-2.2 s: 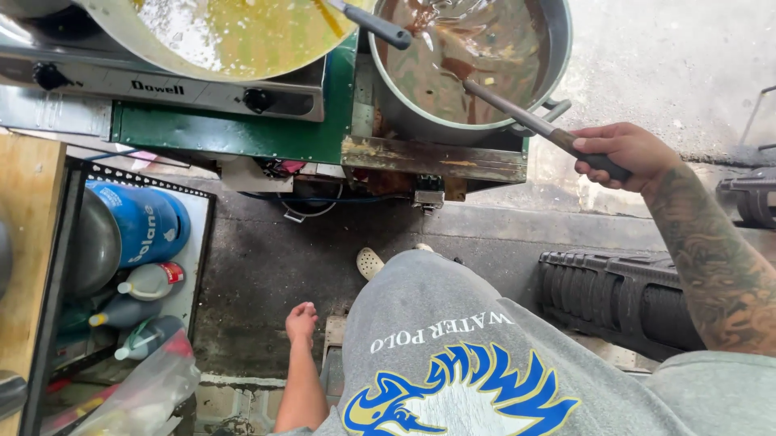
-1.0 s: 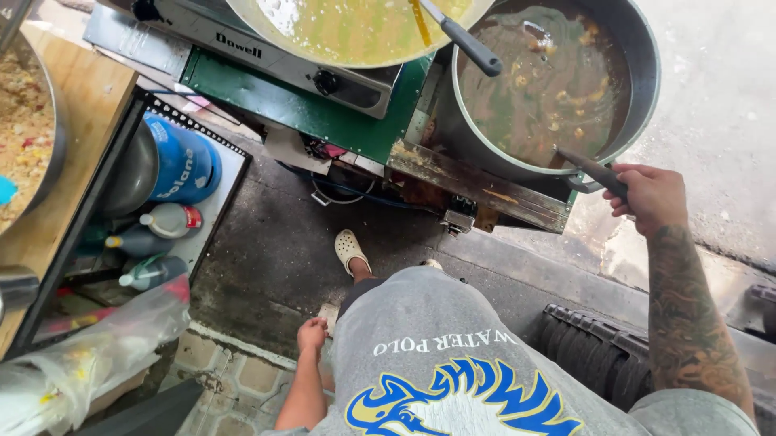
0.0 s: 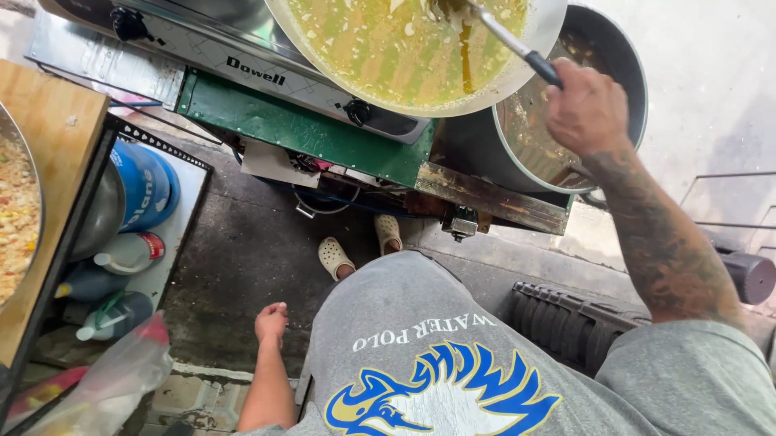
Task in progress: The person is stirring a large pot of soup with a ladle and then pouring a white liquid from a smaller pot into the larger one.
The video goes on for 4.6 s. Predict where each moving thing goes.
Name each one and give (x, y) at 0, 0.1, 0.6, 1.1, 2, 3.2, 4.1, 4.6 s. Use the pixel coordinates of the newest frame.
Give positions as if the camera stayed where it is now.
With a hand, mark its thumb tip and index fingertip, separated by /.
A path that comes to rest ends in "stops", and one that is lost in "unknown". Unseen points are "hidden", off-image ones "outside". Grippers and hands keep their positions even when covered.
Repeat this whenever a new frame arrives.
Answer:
steel ladle with dark gray grip: (503, 34) (527, 22) outside (480, 19) (469, 79) (451, 42) outside (489, 17)
left hand: (282, 305)/(283, 308) (282, 297)/(283, 299) (297, 295)/(297, 295) (297, 305)/(298, 307) (287, 297)/(287, 297) (295, 303)/(295, 304) (297, 318)/(298, 318) (295, 312)/(292, 312)
right hand: (552, 84)/(553, 82) (576, 70)/(569, 68) outside (529, 39)/(518, 33) (543, 105)/(521, 93) (518, 84)/(503, 56) outside unknown

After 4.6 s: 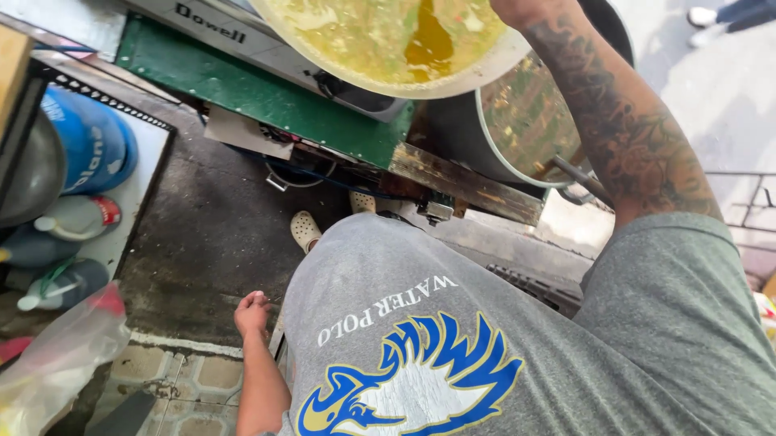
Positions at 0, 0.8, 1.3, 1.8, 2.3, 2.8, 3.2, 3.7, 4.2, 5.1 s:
steel ladle with dark gray grip: outside (474, 51) (470, 66) outside outside (433, 4) (449, 70) (454, 48) outside (489, 10)
left hand: (261, 293)/(258, 292) (249, 276)/(250, 277) (238, 278)/(239, 279) (251, 286)/(253, 286) (256, 291)/(258, 293) (250, 279)/(250, 280) (242, 272)/(242, 273) (242, 282)/(239, 282) (268, 292)/(268, 292) (264, 283)/(264, 284)

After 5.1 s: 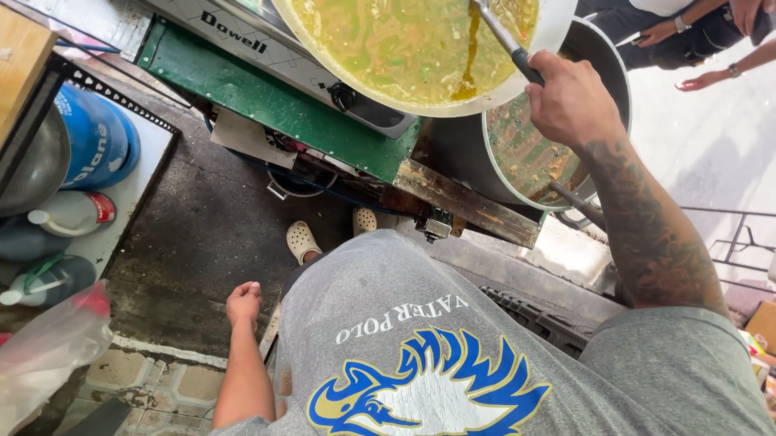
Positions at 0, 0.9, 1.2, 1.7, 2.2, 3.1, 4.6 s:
steel ladle with dark gray grip: (497, 29) (485, 53) (467, 4) outside (465, 28) (462, 50) outside
left hand: (256, 285)/(256, 286) (251, 280)/(247, 279) (253, 283)/(255, 284) (257, 290)/(258, 292) (257, 285)/(258, 286) (252, 278)/(253, 279) (131, 214)/(118, 203)
right hand: (531, 86)/(531, 63) (518, 117)/(515, 99) (499, 71)/(496, 49) (466, 7)/outside (492, 72)/(491, 46) (500, 109)/(497, 90) (483, 21)/(479, 43)

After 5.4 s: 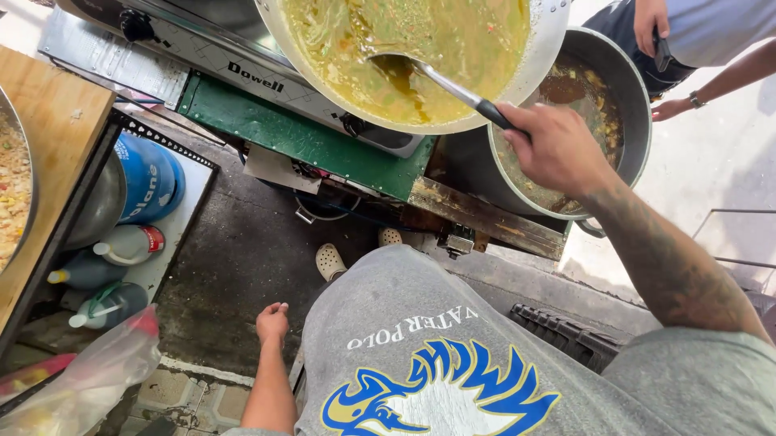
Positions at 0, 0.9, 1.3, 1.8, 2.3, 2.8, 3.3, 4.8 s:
steel ladle with dark gray grip: (446, 84) (422, 62) (407, 36) (415, 7) (404, 18) (414, 81) (441, 85) (432, 50)
right hand: (508, 134)/(495, 108) (474, 113)/(463, 90) (457, 77)/(451, 54) (430, 36)/(429, 9) (420, 45)/(422, 26) (463, 125)/(457, 105) (490, 135)/(484, 114) (471, 97)/(467, 73)

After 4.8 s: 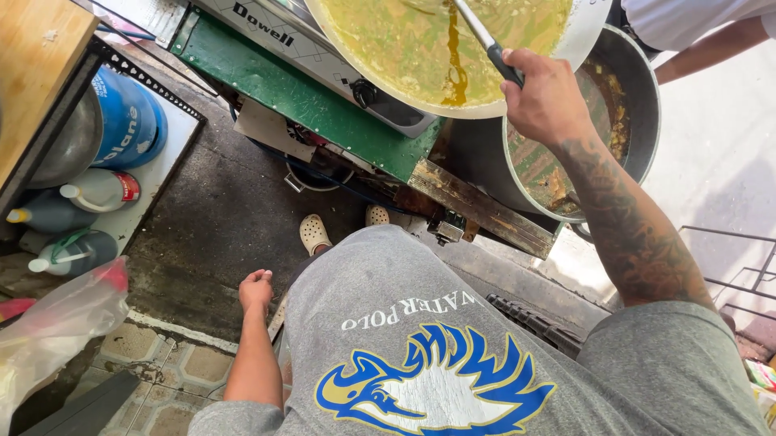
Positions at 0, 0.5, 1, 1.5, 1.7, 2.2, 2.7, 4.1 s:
steel ladle with dark gray grip: (474, 24) (507, 85) (491, 27) outside outside (514, 51) (516, 85) outside
left hand: (268, 272)/(267, 274) (269, 265)/(268, 267) (268, 264)/(267, 266) (268, 272)/(266, 272) (267, 269)/(266, 270) (256, 256)/(256, 256) (236, 259)/(234, 260) (270, 271)/(269, 272)
right hand: (507, 83)/(506, 56) (554, 145)/(548, 119) (515, 84)/(517, 61) (512, 32)/outside (513, 33)/(497, 18) (538, 118)/(521, 96) (547, 148)/(547, 123) (572, 13)/(568, 5)

